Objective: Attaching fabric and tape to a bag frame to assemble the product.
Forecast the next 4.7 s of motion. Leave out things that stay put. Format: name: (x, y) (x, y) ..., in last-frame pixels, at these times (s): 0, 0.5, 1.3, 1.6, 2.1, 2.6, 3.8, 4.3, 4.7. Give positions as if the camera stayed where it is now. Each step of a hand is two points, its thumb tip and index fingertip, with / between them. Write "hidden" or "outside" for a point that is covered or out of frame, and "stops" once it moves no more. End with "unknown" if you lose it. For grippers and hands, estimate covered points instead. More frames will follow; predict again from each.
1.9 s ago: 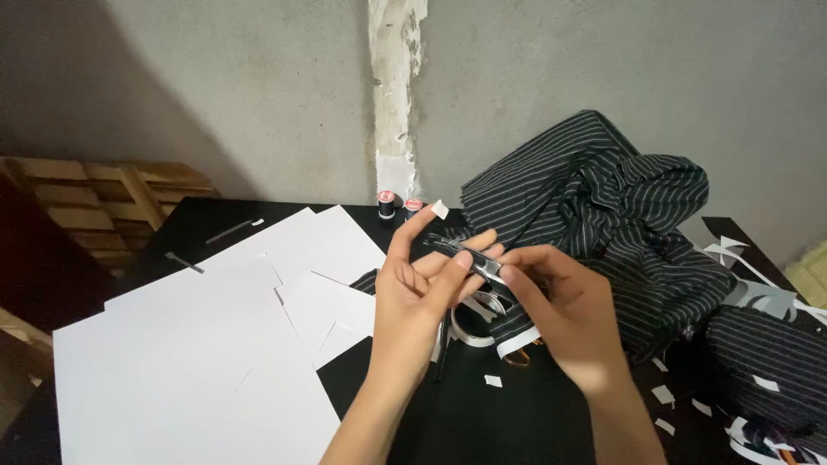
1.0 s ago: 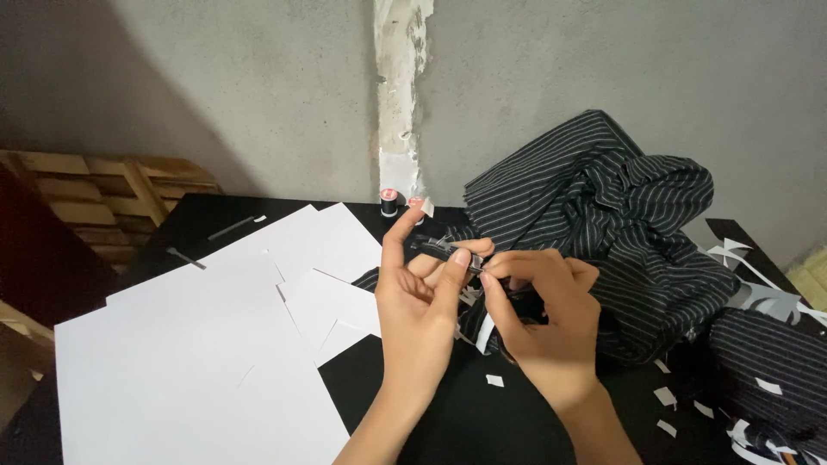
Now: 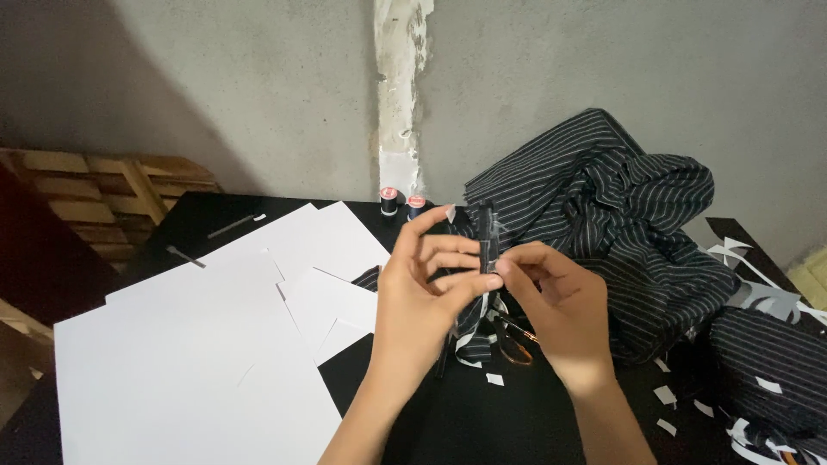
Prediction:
narrow pinstriped fabric strip: (487, 282) (495, 279) (494, 284) (491, 290) (492, 290) (487, 297) (488, 325) (483, 318) (495, 322)
small white tape piece: (451, 213) (463, 204) (464, 224) (454, 214) (457, 211) (441, 217) (472, 236) (457, 231) (470, 241)
left hand: (498, 278)/(452, 209) (491, 274)/(459, 204) (486, 264)/(466, 224) (494, 266)/(455, 212) (475, 263)/(456, 212) (484, 273)/(445, 215) (498, 287)/(475, 232) (493, 280)/(461, 226) (499, 279)/(474, 239)
right hand: (503, 265)/(497, 270) (512, 258)/(507, 267) (514, 263)/(510, 272) (507, 269)/(508, 282) (511, 272)/(507, 282) (531, 256)/(501, 274) (511, 276)/(500, 277) (503, 274)/(510, 284) (518, 261)/(515, 274)

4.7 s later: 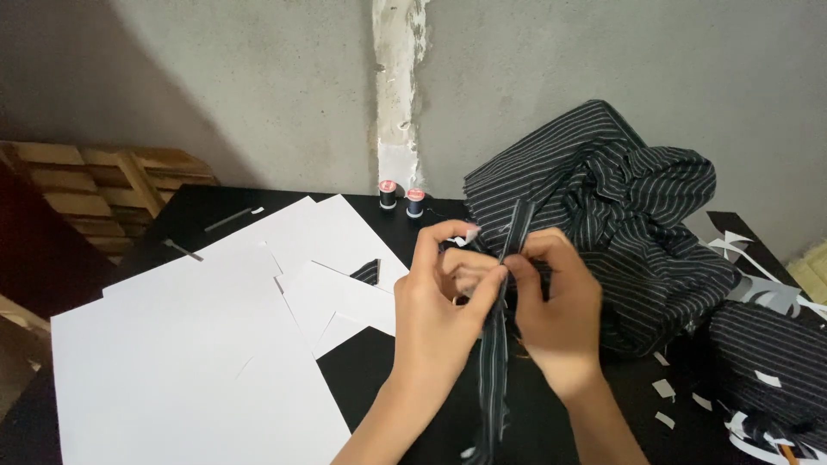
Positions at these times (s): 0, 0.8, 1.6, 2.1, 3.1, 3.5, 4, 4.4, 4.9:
narrow pinstriped fabric strip: (495, 316) (467, 308) (397, 443) (385, 427) (550, 283) (530, 267) (519, 259) (512, 269) (515, 256)
small white tape piece: (470, 234) (437, 204) (512, 268) (399, 370) (532, 275) (525, 268) (514, 267) (505, 265) hidden
left hand: (499, 272)/(474, 232) (460, 242)/(437, 206) (395, 294)/(351, 229) (353, 416)/(349, 375) (517, 252)/(491, 296) (516, 258)/(500, 294) (515, 264)/(513, 290) (491, 255)/(466, 285) (521, 264)/(487, 312)
right hand: (519, 254)/(515, 267) (503, 260)/(495, 250) (518, 274)/(520, 295) (411, 417)/(403, 377) (547, 284)/(547, 285) (533, 273)/(529, 278) (528, 274)/(544, 250) (530, 269)/(539, 257) (529, 274)/(530, 268)

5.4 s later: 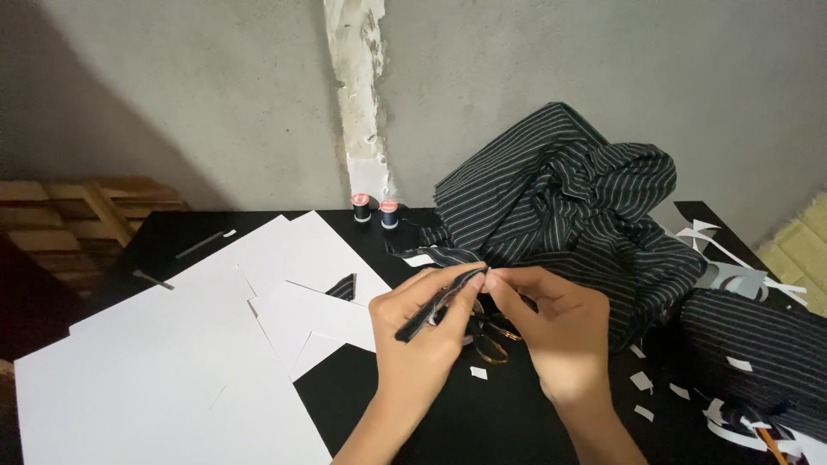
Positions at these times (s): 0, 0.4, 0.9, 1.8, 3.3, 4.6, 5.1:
narrow pinstriped fabric strip: (468, 275) (475, 281) (474, 272) (467, 274) (459, 279) (411, 261) (398, 262)
left hand: (480, 279)/(485, 269) (490, 286)/(493, 274) (481, 278)/(483, 263) (466, 272)/(450, 294) (464, 281)/(442, 280) (398, 248)/(412, 226) (360, 229)/(380, 231)
right hand: (492, 281)/(491, 271) (498, 288)/(495, 276) (495, 282)/(490, 273) (550, 260)/(543, 251) (471, 304)/(473, 293) (465, 290)/(474, 248) (461, 300)/(451, 277)

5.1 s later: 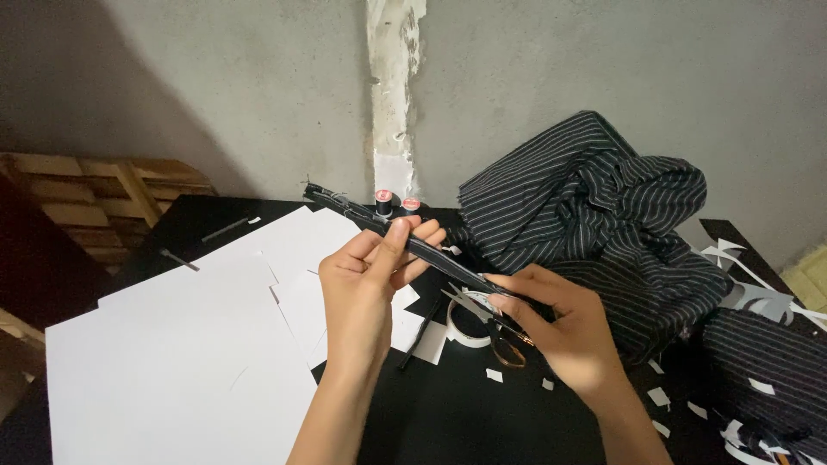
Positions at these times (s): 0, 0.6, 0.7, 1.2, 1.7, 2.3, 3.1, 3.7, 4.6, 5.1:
narrow pinstriped fabric strip: (437, 258) (448, 358) (471, 400) outside outside outside (476, 450) stops
orange-handled scissors: (498, 325) (498, 325) (498, 325) (498, 325) (498, 325) (498, 325) (535, 307) (557, 321) (493, 404) (480, 369)
white tape roll: (472, 322) (472, 322) (472, 322) (472, 322) (472, 322) (472, 322) (476, 324) (496, 324) (493, 322) (501, 330)
left hand: (403, 223)/(420, 226) (397, 294)/(417, 284) (385, 317)/(411, 306) (354, 368)/(384, 363) outside/(452, 420) (472, 452)/(473, 417) (466, 352)/(469, 341) (474, 355)/(490, 349) (444, 325)/(447, 325) (450, 325)/(451, 329)
right hand: (493, 300)/(483, 277) (503, 352)/(501, 367) (526, 377)/(525, 360) (577, 460)/(560, 449) outside (582, 362)/(582, 359) (537, 344)/(546, 336) (513, 346)/(522, 334) (506, 399)/(497, 462) (472, 373)/(483, 417)

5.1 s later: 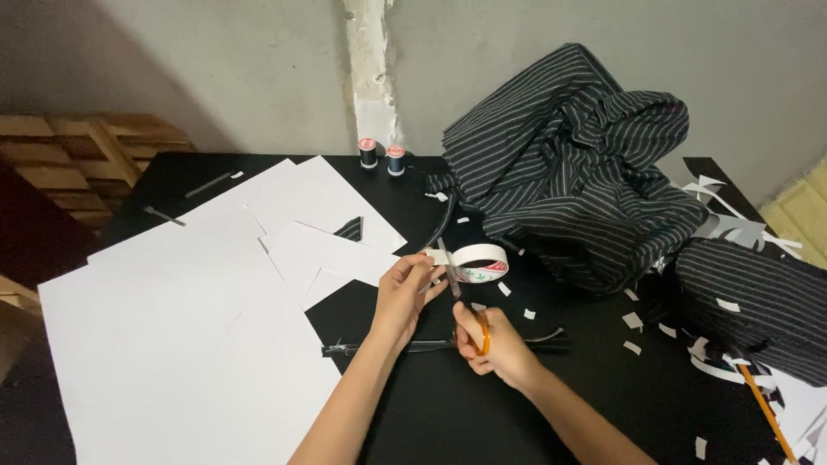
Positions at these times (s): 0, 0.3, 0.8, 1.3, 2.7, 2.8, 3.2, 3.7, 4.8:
orange-handled scissors: (460, 300) (460, 281) (483, 277) (487, 271) (465, 304) (465, 303) (471, 306) (470, 304) (483, 314)
white tape roll: (479, 264) (482, 253) (471, 254) (469, 260) (336, 233) stops
small white tape piece: hidden (423, 247) (429, 248) (455, 274) (440, 252) (441, 251) (449, 255) (449, 260) (457, 284)
left hand: (431, 260)/(432, 264) (418, 249)/(416, 254) (423, 250)/(420, 259) (449, 274)/(448, 285) (434, 258)/(439, 260) (433, 258)/(440, 261) (444, 262)/(445, 264) (450, 263)/(449, 267) (457, 280)/(453, 281)
right hand: (452, 303)/(462, 342) (449, 278)/(459, 326) (515, 252)/(481, 313) (524, 250)/(504, 296) (459, 325)/(484, 359) (463, 333)/(480, 357) (452, 312)/(470, 353) (452, 316)/(479, 347) (470, 338)/(512, 362)

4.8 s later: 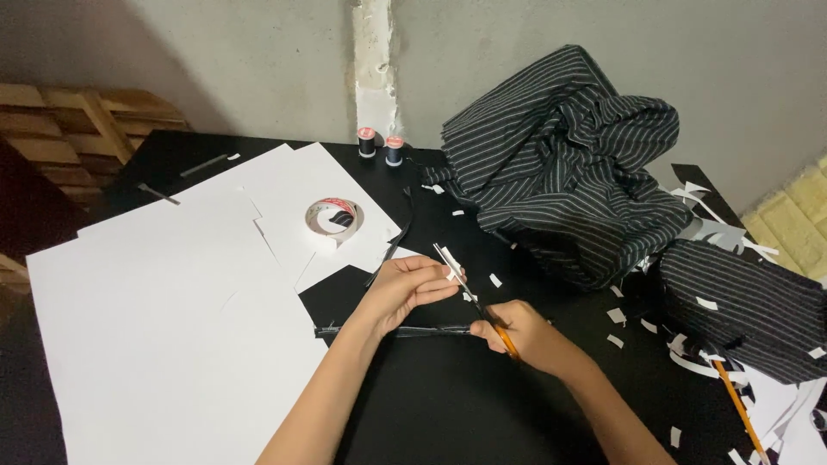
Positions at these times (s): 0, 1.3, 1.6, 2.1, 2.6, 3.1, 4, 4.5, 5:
narrow pinstriped fabric strip: (434, 332) (434, 332) (443, 330) (434, 333) (425, 338) (426, 334) (436, 360) (440, 386) (452, 377)
orange-handled scissors: (477, 304) (490, 263) stops
small white tape piece: (452, 274) (460, 290) (450, 323) (433, 376) (427, 376) (436, 368) (453, 353) (454, 380) hidden
left hand: (453, 270)/(449, 271) (461, 289)/(465, 286) (440, 357)/(436, 333) (433, 377)/(431, 349) (426, 370)/(403, 372) (409, 342)/(402, 309) (434, 372)/(443, 382) (430, 399)/(437, 410) (467, 396)/(457, 413)
right hand: (463, 327)/(502, 351) (466, 277)/(462, 271) (496, 290)/(490, 282) (458, 305)/(451, 298) (434, 367)/(453, 392) (441, 332)/(445, 308) (462, 349)/(460, 354) (461, 383)/(469, 379) (460, 378)/(459, 379)

